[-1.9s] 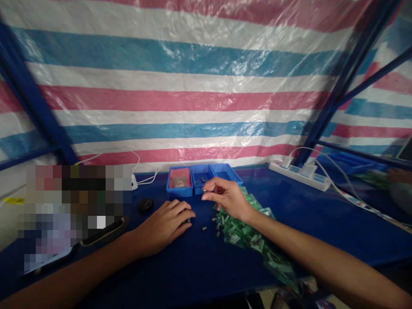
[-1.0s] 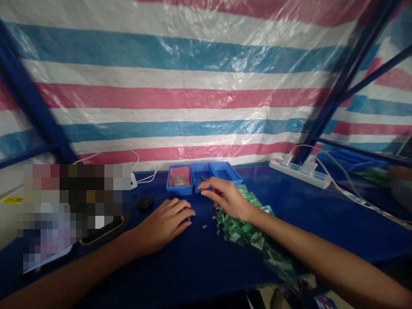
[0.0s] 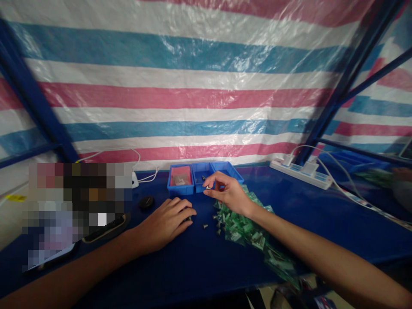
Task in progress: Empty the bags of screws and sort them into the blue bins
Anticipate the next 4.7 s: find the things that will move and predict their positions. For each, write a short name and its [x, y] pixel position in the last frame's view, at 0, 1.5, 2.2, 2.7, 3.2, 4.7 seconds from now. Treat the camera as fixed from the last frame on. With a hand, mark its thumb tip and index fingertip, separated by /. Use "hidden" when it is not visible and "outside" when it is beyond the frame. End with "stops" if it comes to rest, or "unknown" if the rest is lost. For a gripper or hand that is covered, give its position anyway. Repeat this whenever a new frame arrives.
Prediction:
small silver screw: [205, 226] [205, 226] [205, 226] [205, 226] [205, 226] [204, 217]
right hand: [204, 192]/[205, 187] [216, 182]/[208, 181] [212, 184]/[208, 182] [209, 188]/[205, 186] [208, 212]/[210, 208] [206, 221]/[209, 219]

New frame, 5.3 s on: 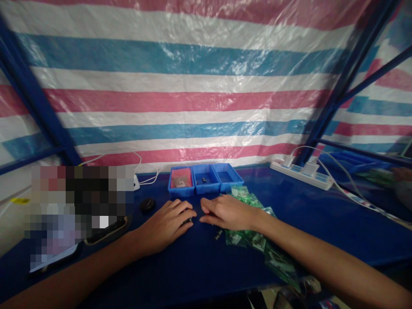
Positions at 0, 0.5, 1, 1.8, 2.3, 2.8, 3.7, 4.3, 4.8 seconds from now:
left hand: [193, 224]/[198, 219] [192, 224]/[197, 219] [193, 224]/[198, 218] [193, 225]/[199, 217] [193, 224]/[201, 215] [194, 224]/[202, 211] [193, 224]/[202, 217] [193, 223]/[195, 222] [191, 219]/[193, 219]
right hand: [202, 222]/[205, 215] [203, 220]/[205, 211] [203, 215]/[200, 205] [205, 213]/[202, 210] [205, 213]/[202, 210] [207, 210]/[205, 207] stops

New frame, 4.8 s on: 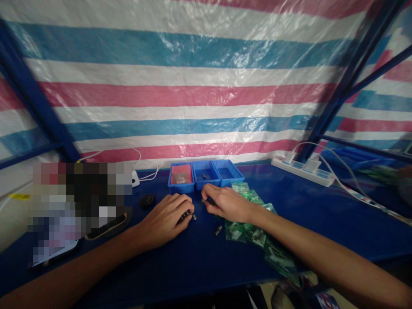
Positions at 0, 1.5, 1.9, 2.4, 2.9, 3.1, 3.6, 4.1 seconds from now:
small silver screw: [203, 201] [203, 195] [202, 196] [203, 193] stops
right hand: [208, 205]/[205, 202] [206, 199]/[206, 196] [199, 195]/[207, 194] [201, 192]/[206, 189] [203, 190]/[204, 188] stops

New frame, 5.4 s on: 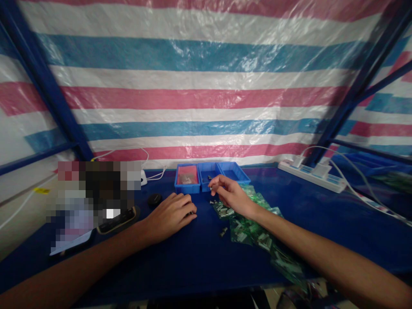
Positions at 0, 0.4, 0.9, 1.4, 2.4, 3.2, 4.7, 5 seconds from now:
small silver screw: [210, 189] [210, 188] [214, 188] [212, 182] [214, 185] [217, 182] [214, 179] [215, 180]
left hand: [197, 217]/[195, 216] [197, 217]/[195, 215] [197, 216]/[195, 214] [197, 216]/[195, 214] [196, 216]/[196, 214] [196, 216]/[196, 214] [183, 203]/[185, 208] [188, 204]/[185, 210]
right hand: [211, 185]/[211, 186] [210, 187]/[208, 185] [214, 187]/[211, 187] [212, 183]/[212, 180] [213, 186]/[210, 184] [216, 176]/[211, 179] stops

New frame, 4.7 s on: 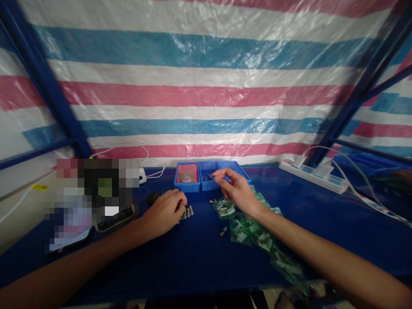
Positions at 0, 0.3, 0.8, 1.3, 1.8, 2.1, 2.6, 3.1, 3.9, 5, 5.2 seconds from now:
left hand: [183, 202]/[184, 207] [188, 203]/[185, 209] [189, 204]/[182, 210] [186, 200]/[183, 207] [187, 197]/[187, 197] [188, 199]/[188, 199] [185, 200]/[183, 206] [189, 201]/[183, 207] [196, 210]/[193, 210] [195, 214]/[195, 211] [195, 213]/[201, 209]

